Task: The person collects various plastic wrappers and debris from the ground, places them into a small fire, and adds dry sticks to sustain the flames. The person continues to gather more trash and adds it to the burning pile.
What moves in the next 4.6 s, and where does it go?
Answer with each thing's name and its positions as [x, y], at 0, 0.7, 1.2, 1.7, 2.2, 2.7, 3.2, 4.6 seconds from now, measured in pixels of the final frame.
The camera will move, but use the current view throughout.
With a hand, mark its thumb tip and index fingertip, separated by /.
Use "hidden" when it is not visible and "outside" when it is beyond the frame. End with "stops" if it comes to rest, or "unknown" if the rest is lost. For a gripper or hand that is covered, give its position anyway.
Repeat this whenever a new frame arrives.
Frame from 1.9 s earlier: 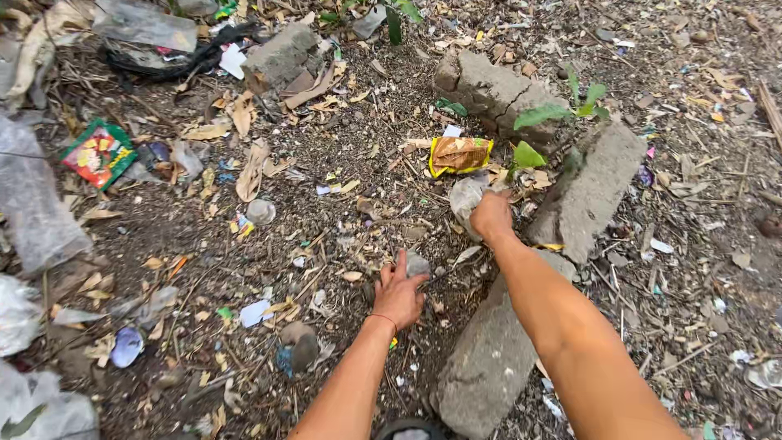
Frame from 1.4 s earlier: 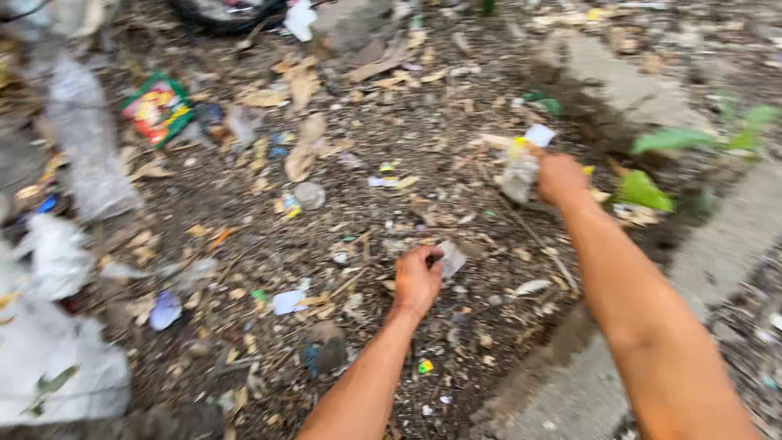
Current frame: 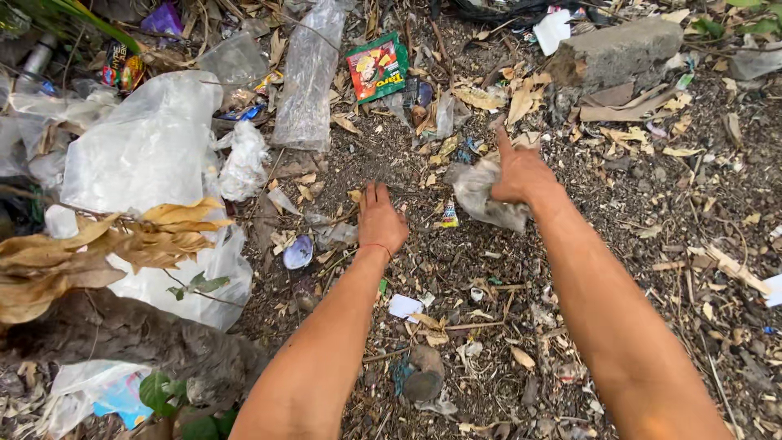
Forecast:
yellow snack wrapper: hidden hidden hidden hidden [362, 66] [312, 132] hidden [168, 430]
crumpled grayish plastic bag: [483, 196] [412, 162] [367, 117] [368, 120] [373, 107] [322, 156] [287, 123] outside
green and red Taro packet: [376, 67] [376, 67] [372, 58] [379, 72] [345, 82] [309, 92] [272, 102] [299, 438]
long clear plastic bag: [310, 76] [310, 76] [310, 76] [310, 76] [310, 76] [307, 69] [312, 49] [372, 390]
left hand: [399, 217]/[377, 183] [377, 204]/[374, 196] [370, 202]/[370, 188] [366, 197]/[371, 191] [363, 199]/[366, 185] [368, 204]/[370, 192] [376, 229]/[353, 194] [223, 435]/[228, 382]
right hand: [504, 193]/[502, 142] [429, 150]/[421, 121] [386, 112]/[380, 73] [391, 110]/[375, 67] [387, 95]/[378, 87] [340, 135]/[328, 127] [300, 117]/[314, 116] outside/[190, 420]

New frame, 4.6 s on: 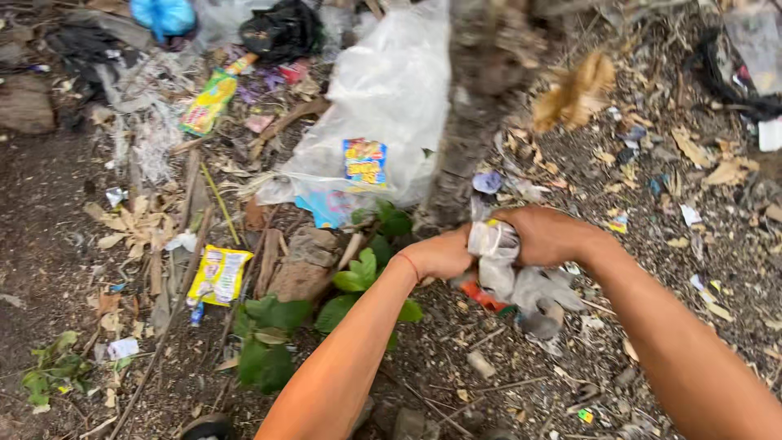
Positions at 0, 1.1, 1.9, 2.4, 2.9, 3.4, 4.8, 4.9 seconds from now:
yellow snack wrapper: [492, 224] hidden hidden hidden outside outside outside outside
crumpled grayish plastic bag: [499, 257] [393, 111] [303, 154] [160, 136] outside outside outside outside
green and red Taro packet: [485, 297] [347, 107] [270, 120] [134, 123] outside outside outside outside
large white plastic bag: [381, 110] [381, 110] [389, 76] [304, 91] [136, 159] [110, 160] [89, 100] [84, 130]
brown paper sheet: hidden [306, 136] [249, 117] hidden hidden hidden hidden hidden
left hand: [481, 255]/[493, 227] [293, 137]/[296, 135] [253, 107]/[288, 110] [179, 157]/[199, 158] outside outside outside outside
right hand: [506, 262]/[488, 230] [385, 117]/[385, 115] [290, 151]/[302, 125] [148, 136]/[163, 105] outside outside outside outside

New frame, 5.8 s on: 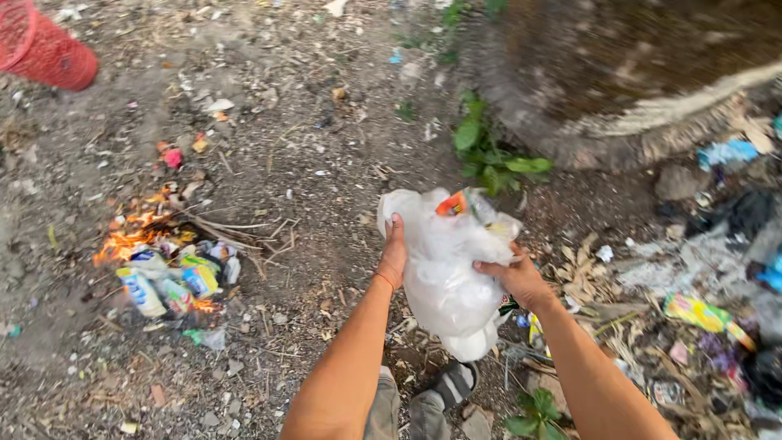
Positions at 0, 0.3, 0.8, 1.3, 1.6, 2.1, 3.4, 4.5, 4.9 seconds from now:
yellow snack wrapper: [483, 271] [407, 240] [316, 228] [206, 220] [186, 138] [132, 64] hidden [45, 136] [45, 136]
crumpled grayish plastic bag: [491, 218] [428, 230] [328, 250] [237, 234] [212, 159] [148, 76] hidden hidden hidden
green and red Taro packet: [453, 204] [373, 232] [320, 270] [244, 197] [202, 156] [138, 95] hidden hidden hidden
large white plastic bag: [447, 275] [407, 277] [363, 275] [236, 211] [213, 141] [172, 104] [108, 205] [139, 206] [140, 219]
left hand: [395, 217]/[392, 218] [351, 206]/[375, 231] [314, 239]/[326, 231] [227, 222]/[231, 206] [186, 186]/[182, 178] [166, 145]/[181, 153] [126, 164]/[106, 188] [177, 163]/[158, 184] [158, 177]/[141, 197]
right hand: [477, 267]/[484, 244] [433, 267]/[434, 238] [350, 233]/[309, 204] [262, 206]/[224, 192] [240, 137]/[204, 128] [186, 76]/[157, 53] [103, 192]/[93, 175] [134, 199]/[125, 202] [138, 211]/[130, 218]

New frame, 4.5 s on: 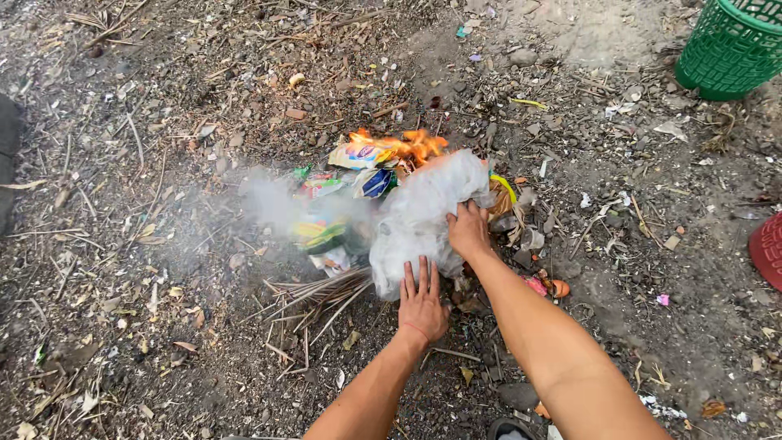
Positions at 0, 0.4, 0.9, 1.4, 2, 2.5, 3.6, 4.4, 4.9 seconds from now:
green and red Taro packet: hidden hidden [478, 160] [478, 160] [478, 160] [478, 160] [455, 167] [470, 158] [470, 158]
large white plastic bag: [424, 218] [400, 209] [420, 206] [423, 203] [420, 210] [415, 204] [408, 210] [402, 206] [410, 208]
left hand: [448, 307]/[430, 262] [439, 270]/[423, 230] [444, 252]/[456, 209] [462, 252]/[466, 213] [462, 256]/[463, 216] [452, 257]/[447, 215] [432, 257]/[419, 217] [431, 261]/[421, 219] [440, 260]/[425, 215]
right hand: [449, 217]/[457, 203] [427, 210]/[428, 196] [465, 220]/[457, 210] [532, 232]/[530, 225] [534, 231]/[539, 229] [475, 189]/[479, 185] [458, 170]/[459, 163] [424, 220]/[424, 206] [492, 208]/[493, 199]

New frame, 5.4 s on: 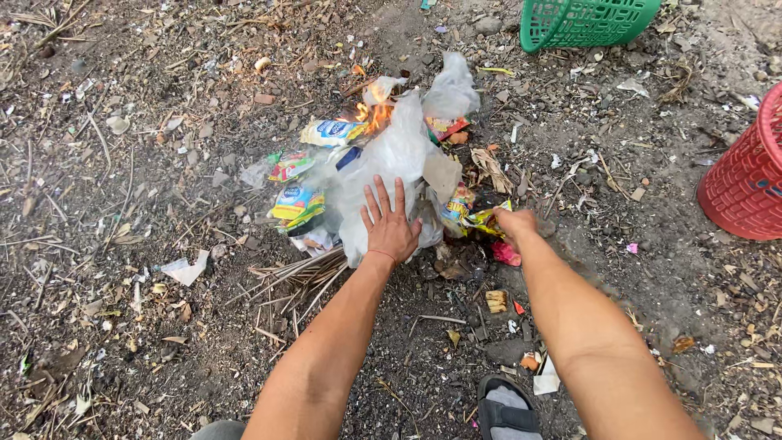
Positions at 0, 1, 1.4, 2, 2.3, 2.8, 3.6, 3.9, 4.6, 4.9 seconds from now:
yellow snack wrapper: [487, 219] [453, 201] [481, 190] [424, 165] [403, 179] stops
large white plastic bag: [385, 171] [384, 166] [380, 172] [374, 175] [366, 167] [370, 166] [371, 183] stops
left hand: [421, 222]/[397, 178] [404, 207]/[372, 164] [399, 234]/[371, 192] [396, 240]/[372, 201] [395, 238]/[378, 197] [406, 226]/[381, 185] [349, 267]/[312, 227] [197, 315]/[149, 299] [123, 301]/[108, 296] [143, 294]/[132, 293]
right hand: [496, 210]/[507, 219] [458, 215]/[463, 201] [488, 197]/[493, 190] [433, 159]/[432, 165] [405, 175]/[412, 175] [454, 167]/[451, 167] [409, 200]/[417, 199] [238, 228]/[243, 220] [173, 291]/[164, 279] [183, 282]/[185, 269]

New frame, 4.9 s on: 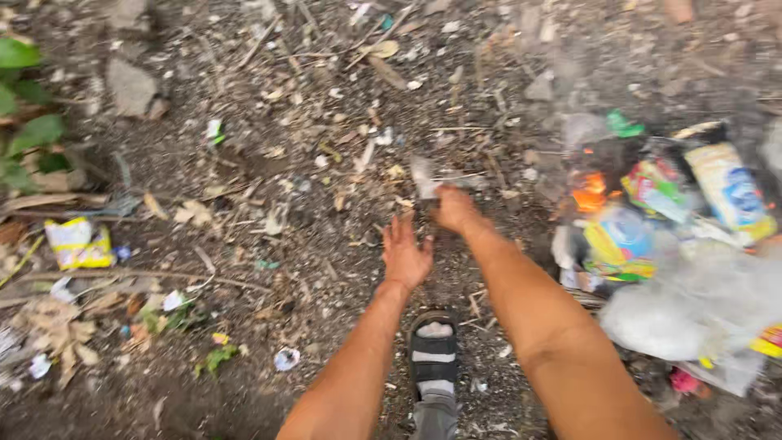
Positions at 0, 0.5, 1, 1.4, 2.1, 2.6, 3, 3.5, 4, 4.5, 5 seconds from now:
translucent plastic scrap: [425, 178] [622, 51] [608, 96] [601, 98] outside outside outside hidden hidden hidden hidden
small green wrapper: [623, 125] [623, 125] hidden hidden outside outside outside outside outside hidden hidden
small crumpled clear film: [584, 130] [584, 130] [581, 124] [597, 120] hidden hidden hidden hidden hidden hidden hidden
left hand: [430, 239]/[409, 213] [520, 165]/[509, 140] [570, 123]/[579, 101] [595, 113]/[597, 105] outside outside outside outside outside outside outside
right hand: [435, 209]/[438, 189] [647, 75]/[644, 66] [612, 127]/[622, 107] [631, 112]/[632, 103] outside outside outside outside outside outside outside

